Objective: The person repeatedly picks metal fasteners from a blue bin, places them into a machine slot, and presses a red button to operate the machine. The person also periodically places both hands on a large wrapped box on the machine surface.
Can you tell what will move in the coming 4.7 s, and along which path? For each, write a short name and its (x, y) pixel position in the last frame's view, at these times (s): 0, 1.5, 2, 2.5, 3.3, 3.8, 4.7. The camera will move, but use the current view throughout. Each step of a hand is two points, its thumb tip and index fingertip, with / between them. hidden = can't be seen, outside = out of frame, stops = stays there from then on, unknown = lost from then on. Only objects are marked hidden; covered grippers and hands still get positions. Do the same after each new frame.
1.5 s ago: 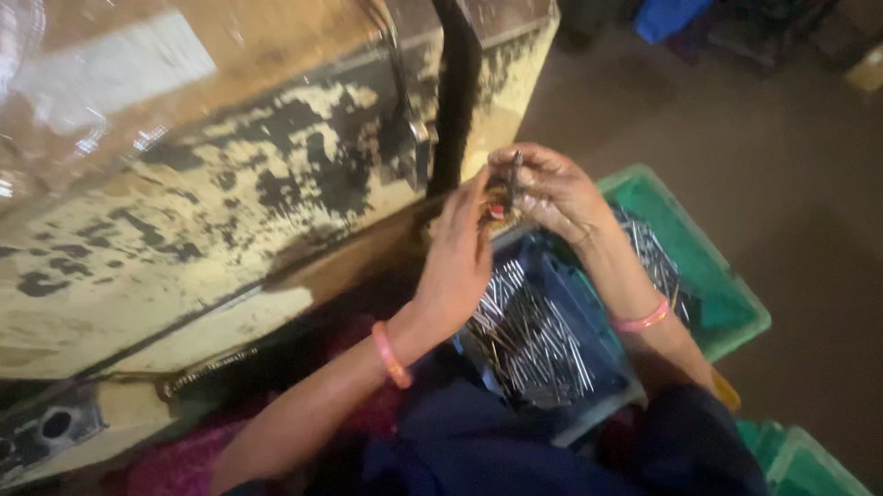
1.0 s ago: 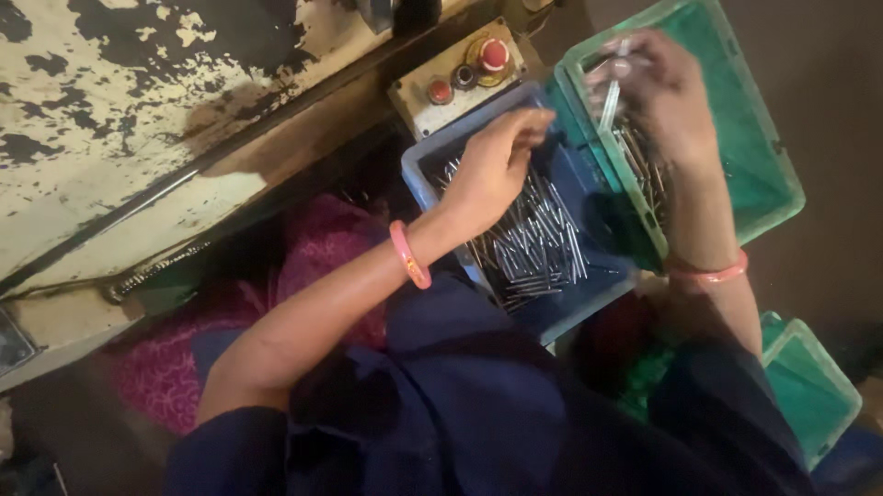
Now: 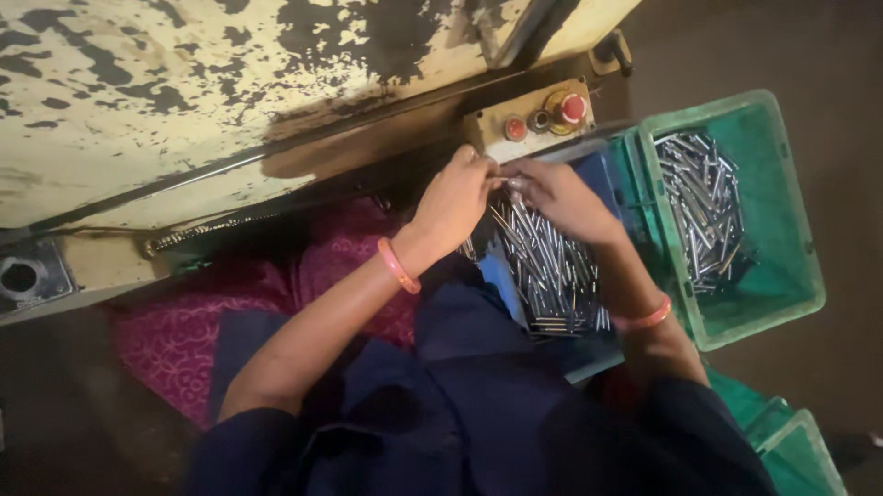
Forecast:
right hand: (515, 183)/(504, 176) outside outside outside outside outside outside

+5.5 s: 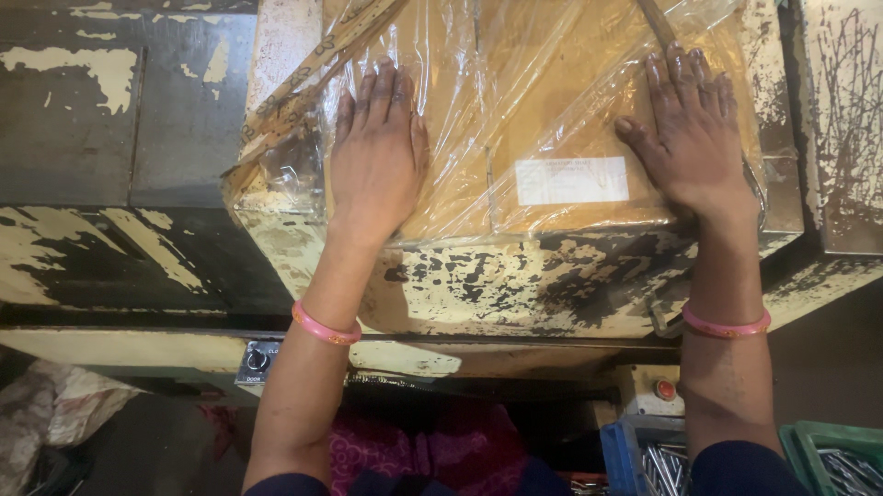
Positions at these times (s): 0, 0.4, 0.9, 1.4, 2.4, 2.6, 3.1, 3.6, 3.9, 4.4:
left hand: (417, 121)/(399, 73) (417, 121)/(399, 72) (416, 120)/(398, 74) (416, 122)/(397, 74) (412, 123)/(396, 80) (412, 124)/(395, 82) (409, 117)/(394, 78) (405, 111)/(404, 81) (412, 123)/(410, 105) (441, 148)/(432, 125)

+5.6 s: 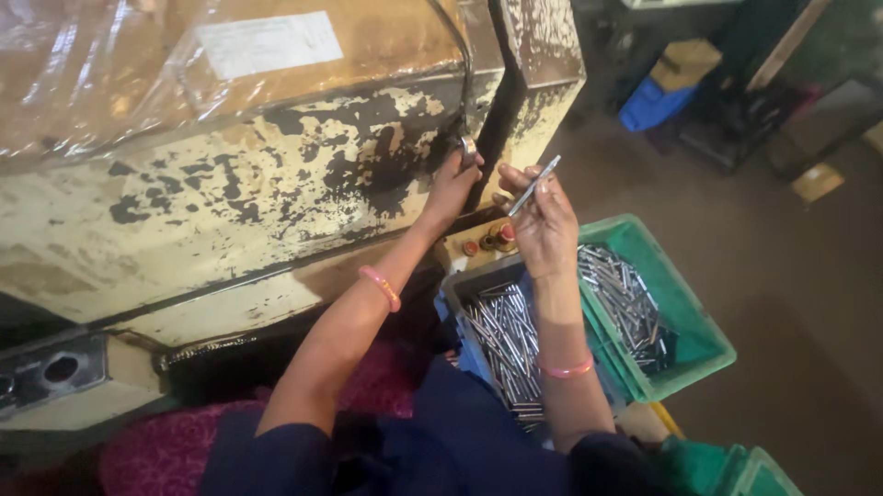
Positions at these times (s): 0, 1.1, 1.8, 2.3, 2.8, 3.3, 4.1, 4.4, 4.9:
sliding machine door with plastic-wrapped cardboard top: (221, 103) outside outside outside outside outside outside outside outside
short steel rod: (534, 186) (346, 94) (303, 30) (283, 54) hidden hidden hidden hidden (265, 27)
short steel rod: hidden (266, 17) (266, 17) (265, 15) hidden hidden hidden hidden (331, 126)
black rotary switch knob: (4, 386) (4, 386) (4, 386) (4, 386) (63, 401) (113, 415) (104, 397) (110, 378) (125, 333)
left hand: (475, 173)/(475, 165) (218, 243)/(252, 262) (224, 250)/(252, 269) (215, 259)/(245, 270) (99, 278)/(89, 277) (103, 412)/(102, 416) (106, 391)/(93, 408) (166, 326)/(154, 330) (270, 259)/(215, 244)
right hand: (544, 181)/(530, 172) (335, 88)/(329, 89) (293, 11)/(288, 11) outside/(263, 13) (266, 7)/(261, 20) (280, 10)/(257, 3) (267, 17)/(261, 33) (271, 23)/(269, 49) (330, 110)/(304, 105)

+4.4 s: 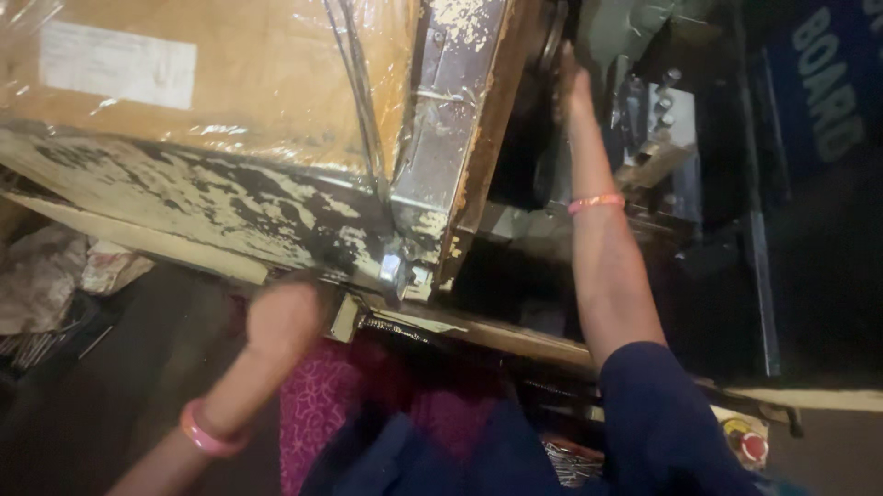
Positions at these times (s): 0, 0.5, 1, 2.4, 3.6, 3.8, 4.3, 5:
sliding machine door with plastic-wrapped cardboard top: (110, 117) (109, 133) (239, 123) (446, 246) stops
short steel rod: hidden (558, 195) (707, 290) hidden hidden hidden hidden hidden
black rotary switch knob: (251, 310) (209, 310) stops
left hand: (319, 298)/(312, 293) (417, 307)/(383, 267) (537, 341)/(501, 273) (651, 466)/(670, 469) (630, 447)/(638, 440) (636, 445)/(652, 431) (631, 435)/(663, 421) (644, 451)/(644, 451)
right hand: (568, 44)/(550, 68) (570, 170)/(545, 153) (719, 266)/(703, 236) outside (641, 457)/(646, 441) (663, 451)/(664, 445) (652, 453)/(657, 438) (664, 481)/(668, 453)

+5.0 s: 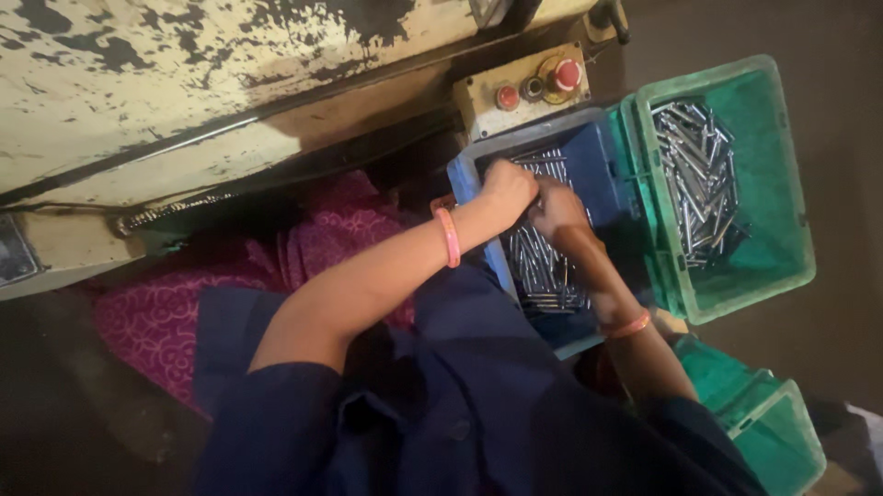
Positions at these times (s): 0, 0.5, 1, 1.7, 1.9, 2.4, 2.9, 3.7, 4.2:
short steel rod: hidden (501, 177) (380, 166) outside outside hidden outside outside outside
left hand: (515, 195)/(515, 195) (493, 180)/(496, 177) (370, 151)/(384, 151) outside unknown
right hand: (535, 208)/(531, 184) (509, 180)/(503, 169) (494, 143)/(477, 125) (518, 12)/outside outside outside outside outside outside

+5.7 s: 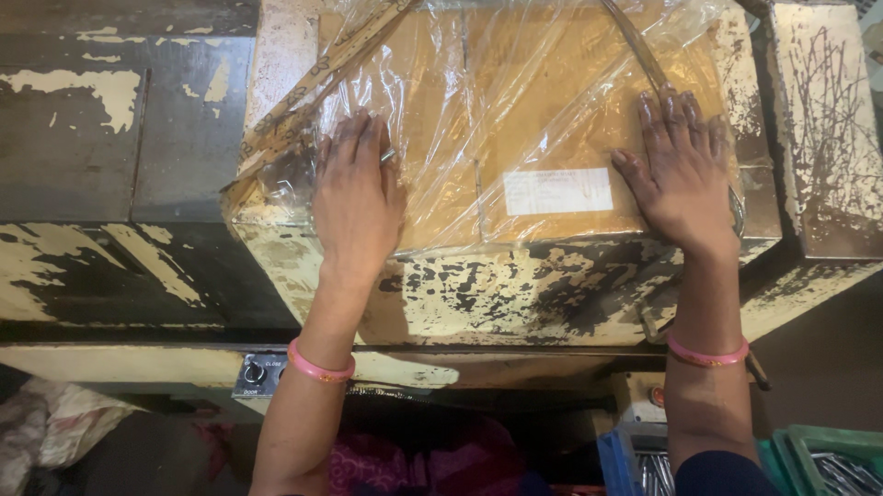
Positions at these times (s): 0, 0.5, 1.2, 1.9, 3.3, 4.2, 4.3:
sliding machine door with plastic-wrapped cardboard top: (501, 220) (501, 220) (501, 220) (501, 220) (501, 220) (501, 220) (497, 200)
short steel rod: (388, 156) (388, 156) (386, 158) (384, 157) (381, 162) (740, 282) (764, 287)
left hand: (388, 164)/(374, 118) (393, 162)/(374, 119) (388, 164)/(372, 119) (387, 163)/(370, 118) (390, 164)/(387, 127) (719, 292)/(722, 276) (706, 297)/(701, 279)
right hand: (617, 154)/(647, 96) (617, 153)/(645, 96) (613, 154)/(643, 95) (611, 153)/(640, 96) (612, 164)/(651, 105) (738, 305)/(731, 284) (764, 309)/(753, 288)

